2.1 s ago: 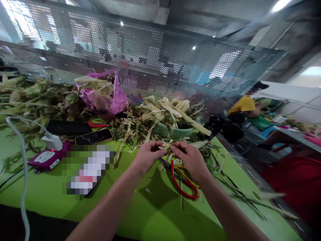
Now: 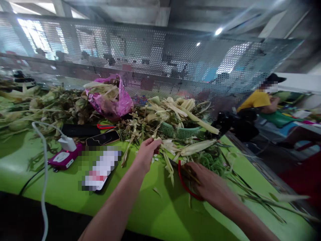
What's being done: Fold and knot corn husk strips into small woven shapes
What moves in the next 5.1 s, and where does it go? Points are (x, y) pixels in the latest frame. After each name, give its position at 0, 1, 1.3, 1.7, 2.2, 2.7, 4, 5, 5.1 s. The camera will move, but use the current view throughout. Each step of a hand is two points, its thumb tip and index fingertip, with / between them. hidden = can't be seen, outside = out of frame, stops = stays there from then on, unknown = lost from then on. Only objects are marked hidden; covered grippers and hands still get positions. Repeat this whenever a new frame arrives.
red and yellow scissors: hidden (189, 173) (187, 173) (187, 174) (181, 177) (186, 180) stops
small woven corn husk knot: (160, 145) (162, 141) (165, 143) (165, 143) (163, 142) (174, 150) (171, 149) stops
left hand: (163, 140)/(159, 144) (163, 138)/(159, 142) (166, 140)/(163, 145) (168, 141)/(165, 146) (167, 140)/(161, 146) (177, 150)/(170, 151) (175, 150)/(172, 147) stops

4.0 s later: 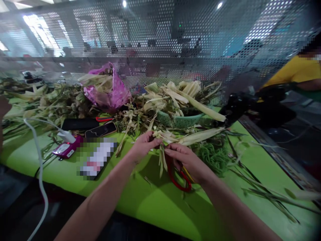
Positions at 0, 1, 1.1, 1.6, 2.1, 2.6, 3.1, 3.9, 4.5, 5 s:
small woven corn husk knot: (160, 139) (159, 138) (161, 139) (162, 142) (165, 141) (173, 139) (174, 139) (172, 139) (177, 137) (176, 137)
left hand: (164, 140)/(164, 137) (165, 139)/(162, 136) (166, 141)/(164, 137) (169, 148)/(168, 143) (166, 155)/(166, 141) (168, 155)/(164, 156) (168, 154)/(165, 155) (161, 142)/(160, 140) (166, 161)/(164, 158) (164, 159)/(168, 157)
right hand: (164, 153)/(166, 156) (165, 150)/(164, 149) (165, 151)/(164, 152) (168, 148)/(168, 151) (166, 147)/(166, 147) (171, 142)/(173, 139) (172, 141)/(174, 138) (172, 141)/(173, 137) (175, 140)/(177, 136) (175, 140)/(177, 135)

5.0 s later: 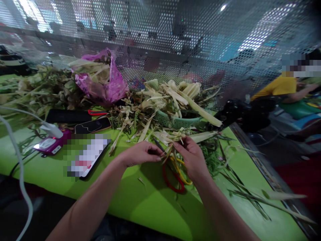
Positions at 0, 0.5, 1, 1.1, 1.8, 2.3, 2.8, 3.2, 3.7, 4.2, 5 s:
small woven corn husk knot: (175, 139) (172, 140) (170, 142) (170, 142) (167, 141) (160, 137) (161, 143) (159, 140) (160, 142) (161, 141) (158, 143)
left hand: (161, 161)/(165, 158) (154, 150)/(158, 150) (153, 148)/(155, 147) (153, 146)/(156, 145) (163, 155)/(163, 147) (162, 148)/(160, 140) (160, 148)/(157, 146) (160, 140)/(161, 141) (161, 139)/(159, 144) (162, 139)/(157, 143) (160, 139)/(148, 145)
right hand: (174, 142)/(175, 137) (171, 144)/(172, 139) (168, 145)/(169, 140) (168, 146)/(168, 140) (166, 146)/(167, 142) (161, 153)/(164, 142) (164, 150)/(166, 144) (164, 152)/(164, 145) (163, 154)/(162, 150) (162, 150)/(166, 152) (160, 152)/(162, 151)

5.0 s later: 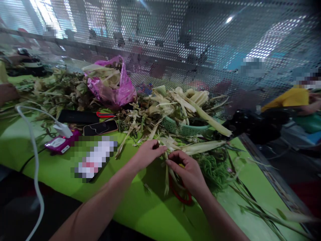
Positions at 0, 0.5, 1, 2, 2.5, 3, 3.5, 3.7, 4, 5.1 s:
small woven corn husk knot: (166, 150) (165, 152) (168, 150) (172, 150) (173, 153) (174, 150) (175, 151) (174, 152) (172, 150) (171, 149)
left hand: (168, 146)/(156, 151) (168, 150)/(158, 155) (170, 148)/(164, 153) (173, 154)/(171, 153) (174, 158)/(170, 153) (175, 156)/(172, 153) (174, 159)/(172, 156) (173, 158)/(171, 158) (175, 153)/(171, 150) (172, 149)/(169, 150)
right hand: (168, 160)/(169, 159) (168, 158)/(169, 160) (173, 155)/(173, 156) (176, 152)/(177, 153) (175, 153)/(177, 155) (179, 151)/(179, 153) (179, 151)/(180, 154) (179, 152)/(179, 154) (177, 152)/(175, 150) (170, 158)/(172, 159)

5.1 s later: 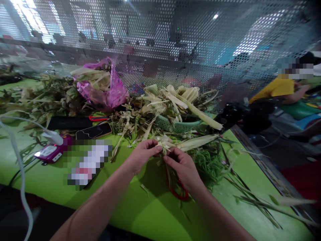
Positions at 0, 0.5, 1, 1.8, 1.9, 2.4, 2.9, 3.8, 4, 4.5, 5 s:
small woven corn husk knot: (164, 147) (164, 148) (165, 147) (165, 149) (166, 150) (165, 150) (165, 150) (165, 147) (164, 145) (137, 125) hidden
left hand: (165, 147)/(162, 148) (164, 145)/(160, 148) (165, 146)/(162, 147) (165, 150)/(164, 151) (167, 151)/(165, 151) (164, 150)/(162, 152) (167, 154)/(165, 149) (167, 149)/(163, 149) (165, 146)/(161, 145) (141, 124)/(139, 126) unknown
right hand: (163, 156)/(166, 157) (163, 156)/(164, 158) (165, 153)/(165, 153) (169, 151)/(170, 149) (170, 150)/(170, 150) (168, 151)/(170, 152) (169, 151)/(171, 151) (164, 153)/(163, 154) (163, 153)/(163, 152) (169, 150)/(167, 150) (178, 148)/(176, 146)

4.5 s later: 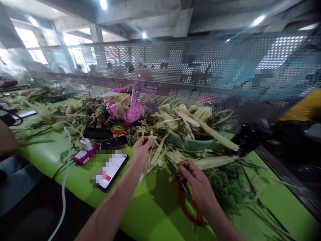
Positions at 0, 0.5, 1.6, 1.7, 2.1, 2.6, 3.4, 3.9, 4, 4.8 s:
long pale corn husk: (213, 162) (213, 162) (215, 161) (214, 162) (207, 162) (216, 150) (187, 136) (182, 135) (181, 134) (212, 129)
right hand: (180, 166)/(178, 166) (189, 164)/(187, 163) (234, 202)/(226, 194) (232, 202)/(224, 191) (222, 185)/(218, 178) (212, 173)/(215, 163) (193, 148)/(191, 148) (188, 149)/(188, 153) (190, 148)/(187, 152) (217, 143)/(212, 143)

